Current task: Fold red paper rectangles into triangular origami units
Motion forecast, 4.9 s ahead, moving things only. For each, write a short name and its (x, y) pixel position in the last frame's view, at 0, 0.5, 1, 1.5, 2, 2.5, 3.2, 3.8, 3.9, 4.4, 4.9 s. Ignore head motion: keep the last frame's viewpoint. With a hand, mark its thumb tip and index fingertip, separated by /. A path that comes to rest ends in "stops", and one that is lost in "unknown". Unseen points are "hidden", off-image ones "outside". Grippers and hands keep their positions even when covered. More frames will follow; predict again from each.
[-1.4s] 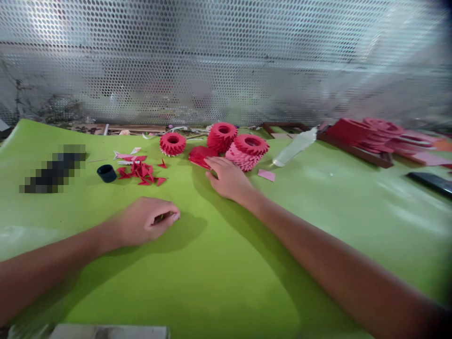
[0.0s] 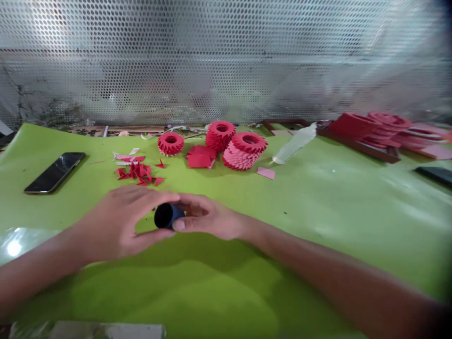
short black plastic tube: (168, 217) (355, 82) (322, 154) stops
red paper rectangle: (200, 157) (200, 157) (200, 157) (200, 157) (200, 157) (199, 156) (195, 167) (195, 176) (184, 194) (181, 204) (177, 196)
left hand: (169, 227)/(178, 200) (142, 174)/(138, 159) (134, 170)/(131, 159) (152, 195)/(153, 195) (157, 211)/(146, 210) (153, 203)/(149, 210) (156, 214)/(145, 215) (148, 185)/(155, 173) (157, 206)/(171, 205) (171, 213)/(171, 214) (172, 203)/(172, 204)
right hand: (171, 227)/(156, 208) (332, 91)/(348, 69) (321, 141)/(351, 139) (213, 168)/(206, 164) (204, 171)/(199, 159) (205, 166)/(200, 163) (204, 170)/(199, 166) (195, 169)/(198, 183) (184, 188)/(186, 199) (179, 204)/(180, 211) (179, 202)/(176, 207)

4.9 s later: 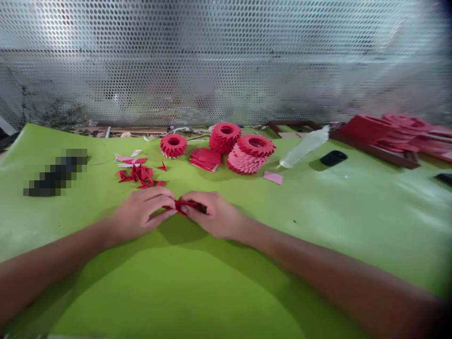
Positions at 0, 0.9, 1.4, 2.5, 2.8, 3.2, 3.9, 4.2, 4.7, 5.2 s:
left hand: (174, 209)/(174, 209) (173, 201)/(175, 199) (175, 204)/(173, 193) (172, 202)/(175, 202) (171, 201)/(174, 202) (171, 200)/(176, 203) (174, 205)/(179, 208) (179, 214)/(179, 190) (169, 196)/(167, 179) (172, 207)/(166, 220)
right hand: (181, 207)/(178, 212) (176, 209)/(175, 194) (179, 201)/(178, 196) (182, 202)/(177, 197) (182, 202)/(176, 201) (182, 202)/(176, 201) (175, 216)/(183, 224) (177, 213)/(185, 223) (181, 203)/(188, 215) (178, 210)/(185, 220)

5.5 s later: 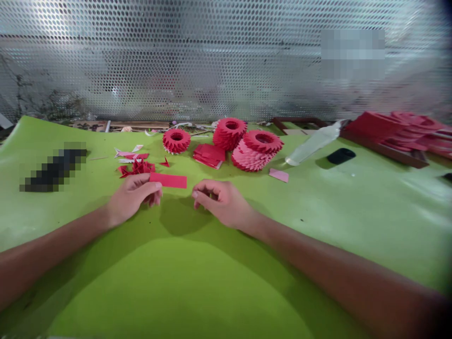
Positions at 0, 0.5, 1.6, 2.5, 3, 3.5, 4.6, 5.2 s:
red paper rectangle: (168, 181) (181, 203) (181, 213) (180, 208) (180, 202) (180, 201) (180, 202) (180, 208)
left hand: (164, 186)/(159, 199) (171, 192)/(169, 217) (178, 210)/(180, 210) (176, 204)/(177, 208) (175, 200)/(177, 203) (175, 199)/(177, 202) (172, 200)/(175, 203) (175, 205)/(176, 205)
right hand: (190, 195)/(192, 202) (187, 207)/(184, 206) (184, 212)/(187, 216) (186, 208)/(183, 211) (183, 202)/(182, 202) (185, 202)/(184, 199) (184, 204)/(184, 201) (183, 207)/(184, 207)

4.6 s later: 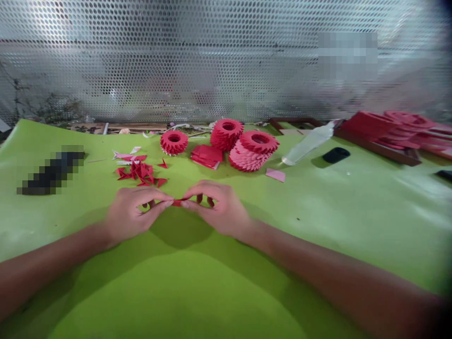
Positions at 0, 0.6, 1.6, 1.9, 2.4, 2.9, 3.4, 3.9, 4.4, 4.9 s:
red paper rectangle: (177, 202) (178, 208) (178, 201) (177, 204) (178, 204) (177, 209) (176, 203) (178, 207) (184, 208) (185, 208)
left hand: (170, 201)/(172, 204) (173, 206)/(174, 206) (172, 199)/(170, 204) (173, 202)/(172, 207) (175, 201)/(172, 206) (170, 201)/(172, 211) (176, 201)/(166, 214) (176, 214)/(170, 214) (175, 223)/(181, 215) (175, 225)/(184, 214)
right hand: (181, 204)/(182, 202) (181, 207)/(182, 208) (187, 196)/(179, 200) (180, 200)/(179, 202) (184, 201)/(181, 206) (184, 206)/(182, 211) (180, 214)/(179, 200) (186, 206)/(183, 204) (194, 213)/(188, 210) (189, 204)/(192, 205)

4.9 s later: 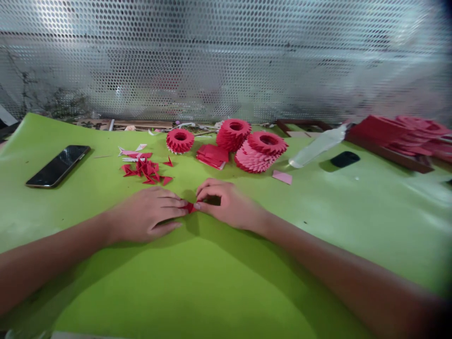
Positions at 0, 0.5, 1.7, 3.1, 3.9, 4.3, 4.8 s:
red paper rectangle: (190, 207) (189, 206) (186, 204) (182, 216) (181, 210) stops
left hand: (181, 224)/(190, 213) (183, 230)/(192, 214) (179, 209)/(178, 205) (184, 211)/(178, 222) (179, 200)/(173, 216) (183, 201)/(175, 218) (182, 205)/(176, 219)
right hand: (195, 204)/(197, 205) (194, 203)/(196, 202) (194, 207)/(193, 205) (194, 213)/(188, 214) (194, 207)/(190, 207) (184, 204)/(186, 213) (184, 210)/(190, 216)

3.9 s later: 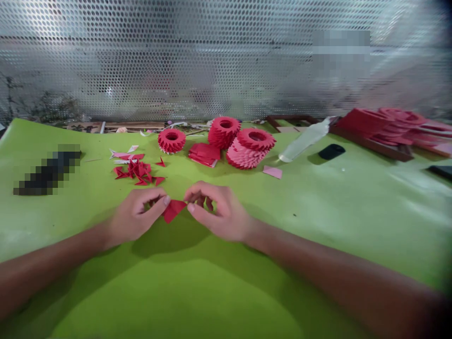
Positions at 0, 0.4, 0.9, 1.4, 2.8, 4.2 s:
red paper rectangle: (173, 209) (175, 209) (175, 211) (177, 214) (179, 217) (170, 209)
left hand: (170, 200)/(166, 216) (174, 201)/(168, 217) (174, 204)/(169, 218) (176, 207)/(169, 221) (174, 209)/(172, 218) (167, 210)/(170, 207)
right hand: (185, 206)/(182, 206) (175, 204)/(179, 212) (175, 209)/(183, 214) (175, 207)/(179, 215) (175, 213)/(181, 218) (179, 220)/(174, 215)

